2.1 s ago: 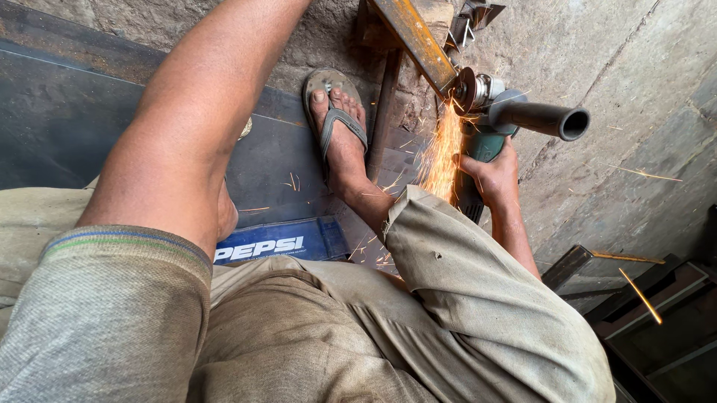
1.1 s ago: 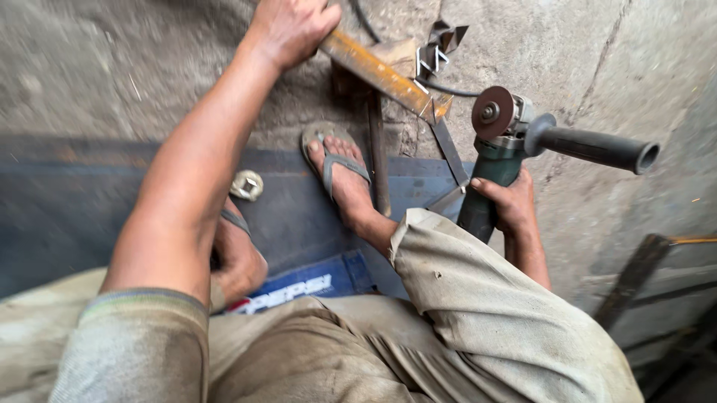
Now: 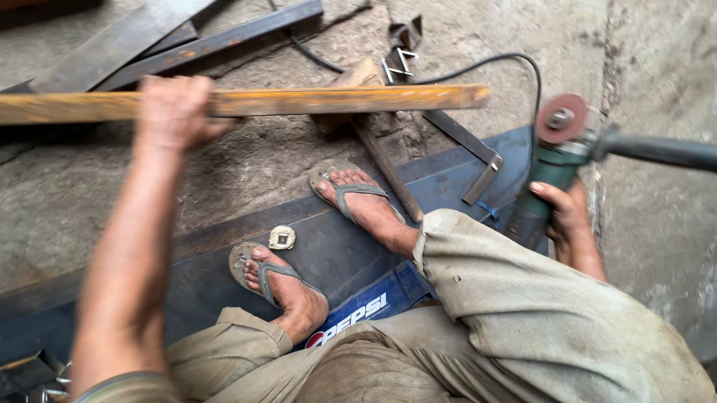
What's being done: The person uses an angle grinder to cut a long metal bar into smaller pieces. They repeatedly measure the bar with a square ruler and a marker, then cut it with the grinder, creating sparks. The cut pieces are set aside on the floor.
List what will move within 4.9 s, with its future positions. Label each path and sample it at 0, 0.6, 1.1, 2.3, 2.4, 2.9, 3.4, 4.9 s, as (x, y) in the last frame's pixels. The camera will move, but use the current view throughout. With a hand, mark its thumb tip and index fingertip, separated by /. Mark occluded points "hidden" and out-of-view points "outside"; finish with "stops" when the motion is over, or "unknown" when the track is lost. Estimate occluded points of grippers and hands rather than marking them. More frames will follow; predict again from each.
green angle grinder: (555, 166) (552, 161) (537, 167) (461, 142) (462, 141) (460, 138) (459, 135) (458, 131)
long rusty angle bar: (213, 104) (232, 177) (245, 158) (213, 179) (212, 178) (213, 176) stops
left hand: (236, 126)/(196, 102) (308, 164)/(279, 137) (215, 155)/(214, 161) (301, 168)/(268, 146) (301, 166)/(269, 146) unknown
right hand: (537, 187)/(542, 167) (539, 179)/(537, 156) (523, 187)/(524, 160) (448, 168)/(461, 138) (449, 167)/(460, 138) (448, 164)/(460, 135) stops

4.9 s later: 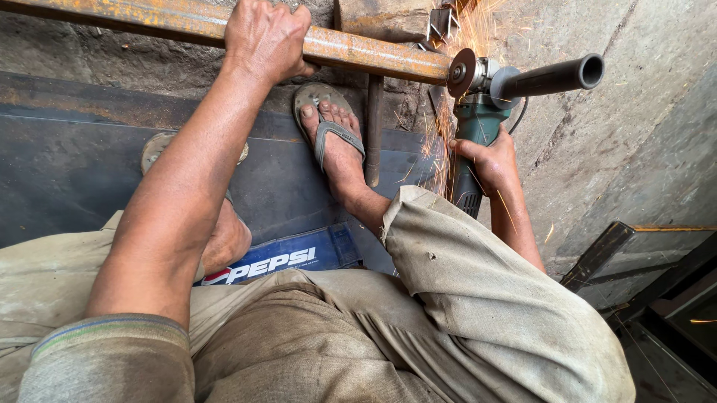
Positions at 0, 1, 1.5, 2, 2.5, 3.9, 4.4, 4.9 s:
green angle grinder: (478, 123) (485, 115) (483, 116) (484, 114) (513, 139) (495, 135) (488, 146) (518, 179)
long rusty angle bar: (215, 27) (214, 21) (213, 18) (208, 16) (226, 14) (381, 28) stops
left hand: (310, 72)/(290, 25) (312, 72)/(293, 29) (311, 67)/(293, 27) (312, 66)/(294, 26) (298, 32)/(295, 36) (450, 200)/(478, 178) (450, 213)/(438, 163) (222, 1)/outside
right hand: (457, 145)/(476, 122) (464, 137)/(485, 114) (462, 137)/(481, 116) (463, 136)/(483, 115) (500, 153)/(506, 140) (496, 138)/(484, 132) (481, 153)/(492, 148) (511, 183)/(521, 184)

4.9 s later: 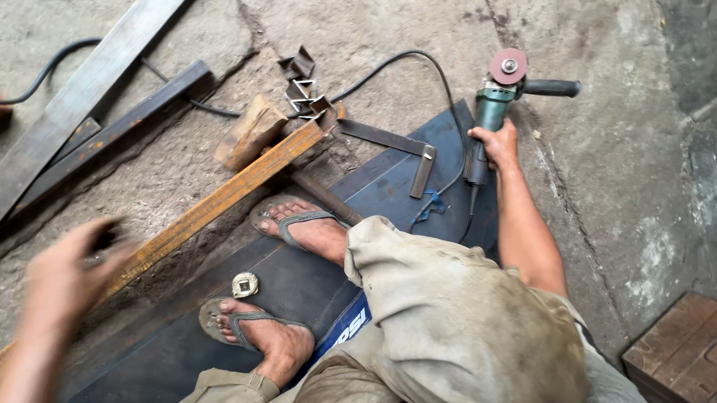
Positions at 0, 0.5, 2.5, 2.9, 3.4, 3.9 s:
green angle grinder: (491, 110) (497, 100) hidden hidden hidden (496, 135)
long rusty angle bar: (179, 233) (179, 233) outside (155, 255) (200, 245) (170, 278)
left hand: (134, 256)/(113, 223) outside outside (147, 307)/(142, 295) (151, 283)/(150, 281) (109, 358)/(73, 330)
right hand: (472, 129)/(489, 118) (463, 123)/(485, 124) (280, 216)/(239, 187) (366, 167)/(354, 133) (311, 204)/(284, 183) (343, 209)/(340, 189)

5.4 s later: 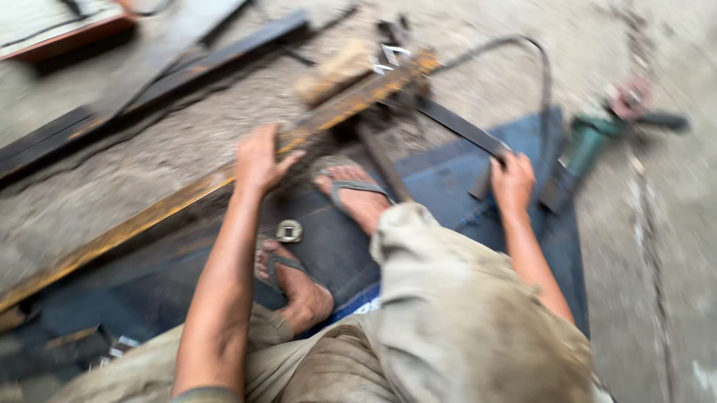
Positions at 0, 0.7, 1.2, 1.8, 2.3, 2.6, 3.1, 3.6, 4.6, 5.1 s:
long rusty angle bar: (213, 185) (236, 169) stops
large silver steel square ruler: (168, 43) (215, 25) (352, 39) (378, 50) (370, 49) (357, 52) (341, 57) (334, 61) (320, 55) (223, 12)
small white chalk piece: hidden hidden hidden hidden hidden (454, 77) (426, 69) (402, 72) hidden hidden
left hand: (299, 154)/(277, 124) (224, 57)/(194, 35) (322, 106)/(302, 75) (345, 110)/(327, 78) (347, 108)/(327, 77) (345, 109)/(327, 78) (345, 110)/(328, 78) (345, 110)/(329, 79) (340, 103)/(320, 72) (244, 49)/(220, 20)
right hand: (495, 160)/(504, 157) (465, 148)/(470, 139) (503, 41)/(507, 35) (494, 27)/(494, 24) (497, 27)/(499, 24) (459, 75)/(462, 70) (430, 72)/(432, 67) (406, 75)/(408, 69) (423, 140)/(428, 130) (517, 183)/(509, 181)

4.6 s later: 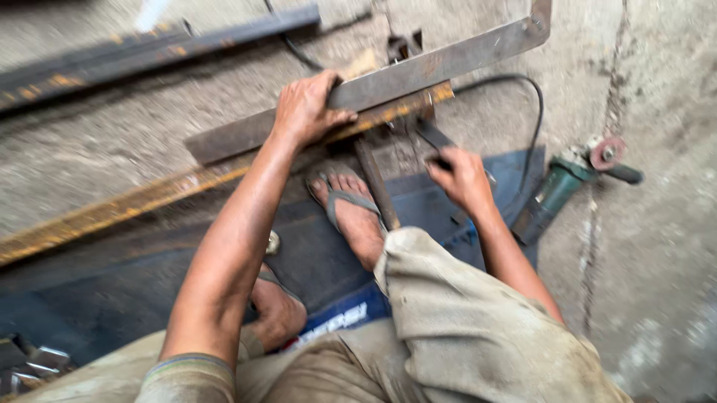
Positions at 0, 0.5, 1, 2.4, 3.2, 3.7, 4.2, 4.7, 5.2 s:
large silver steel square ruler: (387, 84) outside outside stops
small dark try square: (435, 137) (435, 137) (477, 165) (437, 94) (435, 97) (431, 90) stops
small white chalk piece: hidden hidden hidden hidden hidden (449, 142) (474, 122) (459, 111) (459, 110)
left hand: (352, 116)/(334, 77) (235, 27)/outside (289, 114)/(269, 90) (399, 138)/(418, 108) (394, 149)/(421, 106) stops
right hand: (432, 167)/(436, 156) (501, 213)/(494, 210) (463, 189)/(482, 201) (418, 113)/(418, 127) (418, 112)/(417, 131) (456, 128)/(444, 128) (484, 120)/(480, 117) (464, 117)/(465, 109) (465, 115)/(465, 108)

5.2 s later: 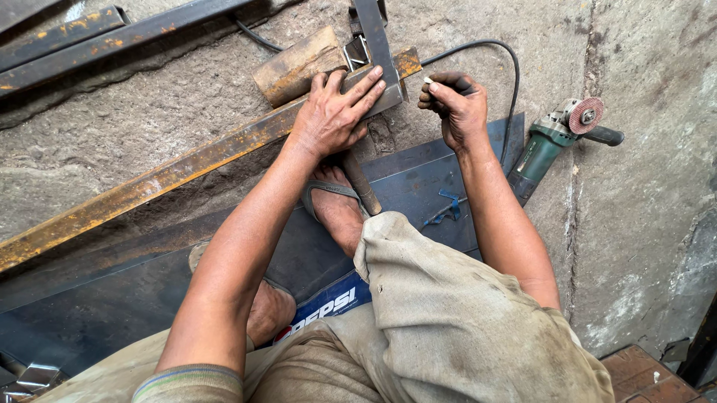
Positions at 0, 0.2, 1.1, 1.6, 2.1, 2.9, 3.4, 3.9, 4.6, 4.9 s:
long rusty angle bar: (202, 159) (202, 159) (202, 159) (202, 159) (202, 159) (202, 159) (173, 188) (181, 210) (239, 219) (217, 227)
small dark try square: (384, 67) (384, 69) (385, 68) (387, 63) (385, 63) (354, 102) hidden hidden (465, 100) (468, 89)
small white chalk piece: (428, 81) (422, 77) hidden hidden hidden hidden hidden hidden (466, 121) (467, 111)
left hand: (363, 131)/(383, 82) (363, 130)/(383, 81) (365, 130)/(383, 81) (366, 129)/(385, 80) (365, 127)/(383, 76) (227, 143)/(181, 110) (186, 197)/(150, 183) (188, 229)/(150, 219) (231, 258)/(203, 248) (214, 260)/(184, 257)
right hand: (434, 85)/(434, 77) (427, 81)/(428, 74) (401, 69)/(403, 65) (397, 54)/(398, 47) (403, 84)/(404, 79) (370, 93)/(359, 79) unknown

